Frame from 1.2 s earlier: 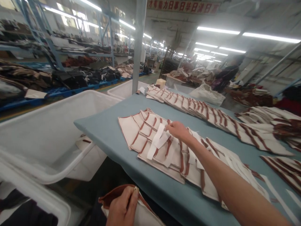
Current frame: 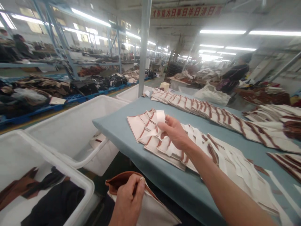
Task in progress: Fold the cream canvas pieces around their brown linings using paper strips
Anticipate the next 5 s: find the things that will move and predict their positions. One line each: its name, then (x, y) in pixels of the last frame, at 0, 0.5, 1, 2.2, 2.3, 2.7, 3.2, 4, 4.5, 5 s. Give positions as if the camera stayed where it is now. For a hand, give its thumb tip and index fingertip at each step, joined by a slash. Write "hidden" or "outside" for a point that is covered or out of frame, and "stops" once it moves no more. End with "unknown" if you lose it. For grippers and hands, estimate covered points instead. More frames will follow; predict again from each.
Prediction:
cream canvas piece with brown lining: (148, 208) outside outside outside outside outside outside outside outside outside
white paper strip: (159, 127) outside outside outside outside (190, 222) outside outside outside outside
left hand: (144, 179)/(144, 189) (177, 222)/outside outside (196, 219)/(188, 219) (196, 221)/(188, 225) (184, 210)/outside outside outside outside outside
right hand: (156, 124)/(158, 124) outside outside outside/(202, 223) outside (194, 225)/outside outside outside outside outside

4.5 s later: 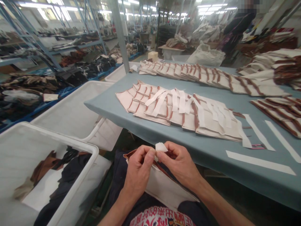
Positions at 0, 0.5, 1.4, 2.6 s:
cream canvas piece with brown lining: (159, 184) (158, 183) (162, 179) (152, 141)
white paper strip: (161, 149) (158, 152) (160, 150) (155, 126)
left hand: (155, 150)/(155, 160) (156, 153)/(156, 162) (156, 146)/(158, 161) (141, 120)/(141, 127)
right hand: (155, 153)/(162, 161) (157, 159)/(160, 166) (163, 146)/(164, 156) (227, 138)/(223, 142)

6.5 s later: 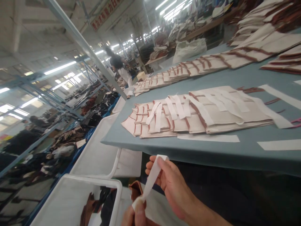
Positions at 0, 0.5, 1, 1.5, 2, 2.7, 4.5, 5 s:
cream canvas piece with brown lining: hidden hidden hidden outside outside outside (165, 225) outside
white paper strip: (151, 178) (161, 189) (170, 183) (170, 195) (169, 198) (169, 198) (164, 193) (171, 200)
right hand: (158, 155)/(151, 160) (159, 152)/(150, 159) (151, 164)/(163, 178) (161, 181)/(171, 201) (162, 183)/(171, 200) (158, 180)/(166, 193) (163, 187)/(156, 189) (166, 192)/(171, 200)

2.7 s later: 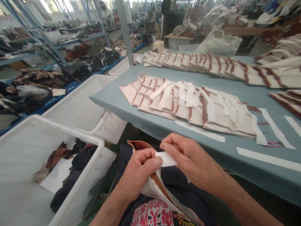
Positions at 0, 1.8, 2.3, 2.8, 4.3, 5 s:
cream canvas piece with brown lining: (155, 185) (155, 179) (142, 180) (140, 178) (158, 164) (159, 162)
white paper strip: (168, 160) (160, 156) (154, 164) (154, 161) (165, 145) (170, 146)
left hand: (165, 157)/(156, 168) (157, 151)/(159, 151) (129, 164)/(136, 182) (136, 172)/(134, 186) (157, 141)/(166, 143) (163, 147)/(164, 145)
right hand: (162, 143)/(165, 156) (160, 151)/(155, 150) (153, 157)/(153, 164) (152, 156)/(154, 165) (165, 139)/(166, 143) (164, 139)/(164, 142)

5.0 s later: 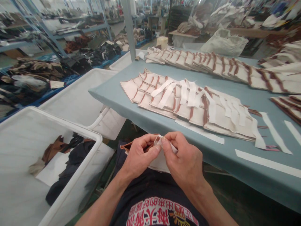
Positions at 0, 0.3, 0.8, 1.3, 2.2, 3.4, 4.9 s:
cream canvas piece with brown lining: (158, 161) (157, 161) (156, 160) (155, 161) (156, 162) (157, 182) (166, 188)
white paper strip: (170, 146) (170, 146) (169, 146) (169, 146) (168, 151) (170, 179) (161, 196)
left hand: (163, 146)/(164, 144) (163, 146)/(164, 142) (163, 145)/(164, 140) (161, 141)/(163, 140) (156, 146)/(162, 147) (159, 160)/(160, 166) (150, 164)/(160, 166)
right hand: (165, 137)/(165, 141) (164, 137)/(163, 141) (162, 136)/(162, 141) (161, 136)/(162, 141) (159, 141)/(159, 145) (175, 130)/(168, 146) (162, 163)/(167, 165)

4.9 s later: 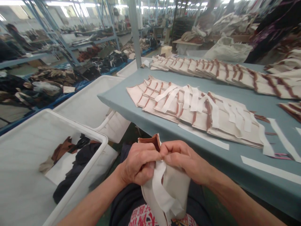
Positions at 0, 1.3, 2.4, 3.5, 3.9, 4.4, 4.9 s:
cream canvas piece with brown lining: (167, 185) (171, 187) (163, 174) (165, 193) (165, 189) (161, 198) (166, 194)
white paper strip: (162, 191) (172, 202) (188, 211) (184, 211) (197, 176) hidden hidden
left hand: (153, 163)/(162, 165) (182, 170)/(156, 173) (193, 219)/(162, 211) (169, 172)/(149, 168) (164, 168)/(158, 173) (167, 181)/(160, 179) (162, 165)/(160, 171)
right hand: (164, 162)/(168, 164) (178, 167)/(177, 178) (190, 195)/(187, 188) (167, 172)/(195, 186) (182, 147)/(183, 158) (159, 185)/(170, 170) (165, 162)/(173, 166)

